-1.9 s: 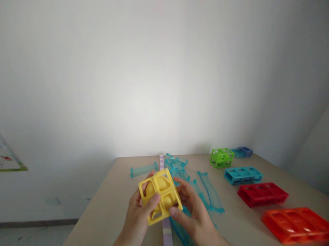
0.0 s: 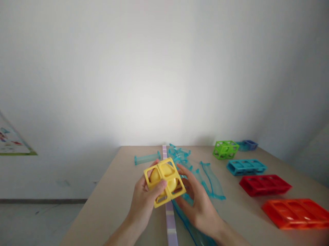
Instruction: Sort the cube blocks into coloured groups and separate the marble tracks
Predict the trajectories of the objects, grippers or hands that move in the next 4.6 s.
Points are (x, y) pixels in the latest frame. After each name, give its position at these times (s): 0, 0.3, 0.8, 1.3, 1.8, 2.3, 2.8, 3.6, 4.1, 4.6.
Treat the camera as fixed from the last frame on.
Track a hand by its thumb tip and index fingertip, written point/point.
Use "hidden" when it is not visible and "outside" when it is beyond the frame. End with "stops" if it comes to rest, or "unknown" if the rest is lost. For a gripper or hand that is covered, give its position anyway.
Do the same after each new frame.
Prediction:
yellow cube block: (164, 182) (170, 174) (180, 168) (170, 177) (171, 180) (167, 185) (167, 185) (162, 181) (163, 181) (168, 188)
left hand: (165, 179)/(155, 161) (166, 184)/(159, 160) (158, 174)/(161, 171) (157, 172)/(163, 167) (163, 178)/(167, 172) (169, 185)/(167, 172) (169, 186)/(168, 175) (162, 177)/(161, 170) (163, 176)/(161, 169) (172, 195)/(166, 178)
right hand: (176, 195)/(177, 167) (180, 186)/(182, 165) (191, 174)/(192, 162) (186, 179)/(185, 163) (186, 179)/(187, 166) (183, 183)/(184, 169) (184, 184)/(183, 173) unknown

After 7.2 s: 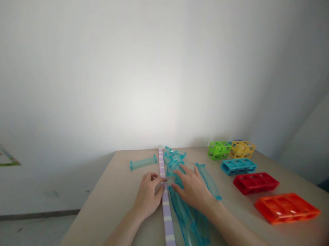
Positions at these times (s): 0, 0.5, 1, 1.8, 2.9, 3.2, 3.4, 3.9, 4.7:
long purple striped strip: (166, 198) (165, 202) (155, 191) (140, 190) (97, 203) (93, 205) (114, 164) (80, 218) (80, 218)
sloped clear blue track: (209, 180) (209, 180) (208, 184) (180, 183) (172, 182) (173, 185) (171, 185) (170, 186) (156, 181)
wide curved clear blue track: hidden hidden (199, 223) (167, 219) (151, 216) (153, 216) (150, 218) (148, 216) (145, 219)
long clear blue track: (182, 216) (182, 216) (182, 216) (150, 222) (134, 219) (134, 220) (130, 222) (127, 223) (129, 230)
left hand: (163, 185)/(167, 181) (165, 188)/(168, 186) (155, 189)/(161, 181) (142, 170)/(142, 159) (102, 188)/(111, 178) (96, 191)/(108, 181) (107, 181)/(115, 171) (143, 168)/(139, 161) (129, 163)/(126, 158)
right hand: (174, 183)/(174, 172) (175, 183)/(173, 173) (194, 166)/(198, 157) (172, 170)/(175, 161) (164, 166)/(167, 157) (159, 165)/(162, 157) (159, 166)/(162, 157) (164, 169)/(162, 158) (168, 177)/(166, 168)

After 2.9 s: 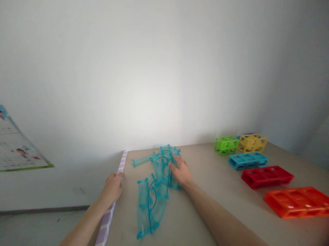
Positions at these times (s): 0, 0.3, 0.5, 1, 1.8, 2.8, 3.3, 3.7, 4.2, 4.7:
long purple striped strip: (113, 195) (110, 196) (124, 162) (100, 206) stops
straight clear blue track: hidden hidden hidden hidden (142, 169) (132, 171) (140, 177) (142, 176) (145, 176) (147, 177)
sloped clear blue track: (175, 176) (172, 179) (170, 178) (170, 179) (164, 188) stops
wide curved clear blue track: (158, 206) (159, 206) (156, 207) (155, 205) (149, 206) stops
long clear blue track: (143, 208) (144, 209) (141, 211) (139, 212) (139, 218) stops
left hand: (117, 184)/(124, 175) (112, 186)/(121, 178) (120, 177)/(127, 169) (150, 165)/(147, 159) (137, 162)/(134, 157) (133, 161)/(134, 153) (143, 164)/(147, 161) (140, 161)/(149, 160) (141, 163)/(149, 162) (143, 164)/(149, 163)
right hand: (170, 164)/(173, 155) (165, 163)/(168, 155) (165, 163)/(168, 155) (170, 166)/(167, 156) (174, 173)/(172, 165) (154, 193)/(147, 190) (164, 179)/(163, 176) (168, 176)/(164, 174) (159, 181)/(163, 178) (165, 174)/(164, 181)

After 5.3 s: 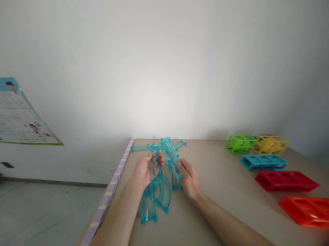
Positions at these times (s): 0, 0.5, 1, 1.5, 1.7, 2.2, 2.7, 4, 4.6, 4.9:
straight clear blue track: (156, 165) (152, 165) (154, 166) (161, 167) (162, 167) (158, 158) (157, 159) (156, 157) (157, 156) (158, 154)
straight clear blue track: (173, 159) (173, 158) (172, 161) (168, 165) (169, 165) (165, 156) (165, 156) (160, 152) stops
left hand: (153, 154)/(159, 152) (154, 156)/(157, 154) (156, 152)/(156, 152) (159, 152)/(163, 149) (151, 147)/(160, 144) (147, 148)/(151, 147) (148, 149)/(152, 148) (140, 145)/(143, 146) (140, 145)/(139, 149) (139, 145)/(138, 147)
right hand: (178, 161)/(178, 170) (177, 163)/(176, 174) (177, 163)/(171, 170) (173, 165)/(169, 171) (174, 163)/(172, 172) (181, 160)/(178, 167) (174, 167)/(173, 170) (174, 164)/(174, 170) (172, 163)/(172, 166) (174, 162)/(173, 162)

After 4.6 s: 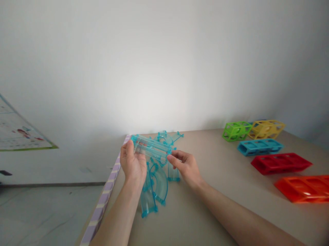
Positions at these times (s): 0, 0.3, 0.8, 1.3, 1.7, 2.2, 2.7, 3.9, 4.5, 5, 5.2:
straight clear blue track: (151, 150) (152, 148) (156, 148) (198, 151) (208, 149) (202, 147) (203, 142) (206, 138) stops
straight clear blue track: (153, 144) (154, 143) (158, 142) (199, 147) (208, 145) (202, 143) (203, 138) (206, 134) stops
sloped clear blue track: (174, 171) (174, 171) (174, 171) (174, 171) (174, 171) (174, 171) (174, 171) (174, 171) (178, 163) (177, 163) (179, 160)
left hand: (132, 141)/(132, 145) (132, 141)/(131, 143) (139, 144)/(135, 141) (173, 165)/(179, 157) (168, 161)/(175, 156) (162, 155)/(166, 153) (160, 154)/(165, 153) (153, 154)/(157, 152) (154, 157)/(156, 154) (157, 159)/(159, 160) (156, 157)/(158, 159)
right hand: (167, 156)/(168, 159) (170, 155)/(169, 155) (177, 152)/(171, 152) (206, 139)/(202, 133) (221, 146)/(219, 135) (206, 151)/(205, 137) (197, 150)/(199, 137) (193, 142)/(193, 136) (180, 158)/(180, 162) (181, 156)/(181, 163) (181, 154)/(181, 160)

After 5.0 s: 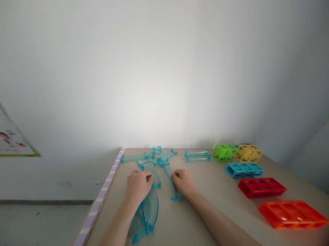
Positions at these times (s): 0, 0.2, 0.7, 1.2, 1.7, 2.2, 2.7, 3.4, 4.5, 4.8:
sloped clear blue track: (171, 182) (173, 179) (172, 181) (169, 175) (162, 182) (162, 188) stops
curved clear blue track: (152, 174) (153, 171) (146, 166) (144, 165) (133, 162) (132, 162) (136, 163) (138, 163) (168, 177) (158, 181)
curved clear blue track: hidden hidden hidden (153, 161) (153, 161) (153, 161) (155, 163) (163, 153) (173, 173) (172, 177)
left hand: (150, 176)/(153, 178) (149, 174)/(151, 176) (147, 166)/(145, 160) (143, 158)/(145, 162) (129, 158)/(133, 153) (126, 159)/(133, 155) (131, 160)/(137, 156) (133, 160)/(137, 159) (168, 180)/(168, 179) (159, 167)/(161, 172)
right hand: (174, 174)/(174, 181) (174, 172)/(174, 179) (168, 169)/(167, 175) (168, 172)/(165, 166) (167, 179)/(164, 172) (167, 167)/(163, 170) (158, 165)/(157, 165) (164, 157)/(162, 162) (171, 179)/(176, 188) (176, 179)/(175, 179)

